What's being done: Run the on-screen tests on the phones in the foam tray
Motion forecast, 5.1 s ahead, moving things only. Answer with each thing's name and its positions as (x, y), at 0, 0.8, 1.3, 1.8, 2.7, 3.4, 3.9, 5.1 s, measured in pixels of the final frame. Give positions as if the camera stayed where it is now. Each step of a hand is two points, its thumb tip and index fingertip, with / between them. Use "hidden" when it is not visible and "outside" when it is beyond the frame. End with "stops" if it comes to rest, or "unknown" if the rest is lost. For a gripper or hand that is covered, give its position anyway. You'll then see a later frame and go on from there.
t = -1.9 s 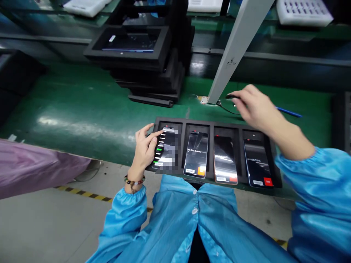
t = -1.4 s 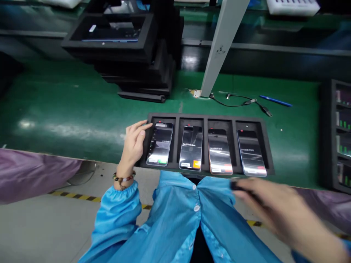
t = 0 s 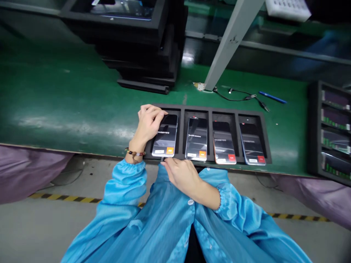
short black adapter cable: (163, 160) (172, 165) stops
short black adapter cable: (233, 99) (253, 87) (255, 179) (256, 169) (260, 171) stops
short black adapter cable: (250, 94) (250, 94) (250, 94) (250, 94) (249, 93) (312, 136) (225, 169) (227, 167)
left hand: (162, 112)/(168, 116) (159, 110)/(166, 116) (174, 120)/(177, 120) (257, 128)/(246, 125) (256, 103)/(235, 115) (233, 109)/(218, 117) (233, 120)/(220, 124) (169, 154)/(162, 123)
right hand: (162, 165)/(166, 167) (252, 89)/(251, 86) (258, 178)/(253, 176) (262, 174)/(256, 169) (251, 102)/(247, 100) (338, 128)/(317, 124) (230, 173)/(225, 171) (307, 153)/(296, 145)

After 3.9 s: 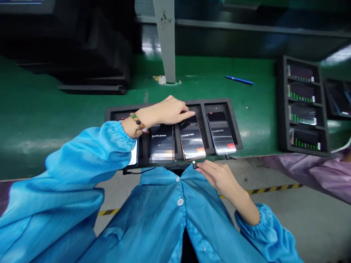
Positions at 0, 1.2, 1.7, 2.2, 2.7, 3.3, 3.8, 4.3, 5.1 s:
short black adapter cable: (138, 172) (138, 172) (138, 172) (138, 172) (129, 171) (133, 170) (129, 171) (129, 171) (126, 180)
left hand: (194, 113)/(187, 119) (131, 162)/(116, 131) (130, 147)/(114, 124) (120, 135)/(113, 120) (114, 125)/(120, 117) (107, 119)/(120, 117) (107, 119)/(121, 118) (109, 120)/(123, 119) (112, 119)/(126, 118)
right hand: (198, 169)/(196, 167) (267, 137)/(259, 129) (254, 121)/(241, 119) unknown

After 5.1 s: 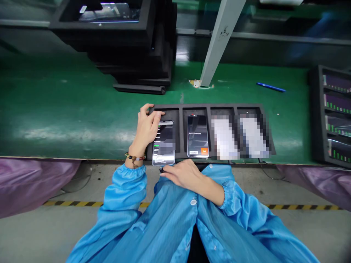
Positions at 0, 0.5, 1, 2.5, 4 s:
short black adapter cable: (162, 170) (199, 165) (197, 162) (206, 158) (206, 158)
left hand: (158, 114)/(164, 115) (196, 123)/(196, 118) (203, 118)/(200, 118) (206, 157)/(213, 143) (143, 132)/(143, 126)
right hand: (162, 177)/(168, 173) (200, 169)/(201, 172) (198, 165)/(200, 169) (280, 159)/(280, 146) (277, 140)/(272, 128)

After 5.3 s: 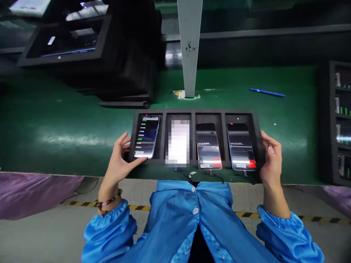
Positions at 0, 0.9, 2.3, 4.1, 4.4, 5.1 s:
short black adapter cable: (248, 175) (248, 175) (249, 175) (243, 200) (308, 183) (214, 99)
short black adapter cable: (216, 175) (216, 175) (216, 175) (244, 197) (307, 183) (212, 91)
left hand: (145, 158)/(126, 133) (176, 166)/(178, 153) (180, 162)/(179, 147) (173, 166)/(175, 152) (173, 166)/(175, 151) (166, 169)/(169, 172)
right hand: (268, 149)/(263, 137) (270, 148)/(265, 137) (250, 177)/(253, 176) (263, 197)/(259, 208) (308, 145)/(314, 158) (211, 103)/(216, 94)

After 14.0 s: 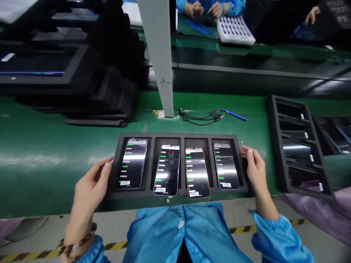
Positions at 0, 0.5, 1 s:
right hand: (247, 150)/(240, 148) (245, 163)/(239, 167) (251, 154)/(247, 158)

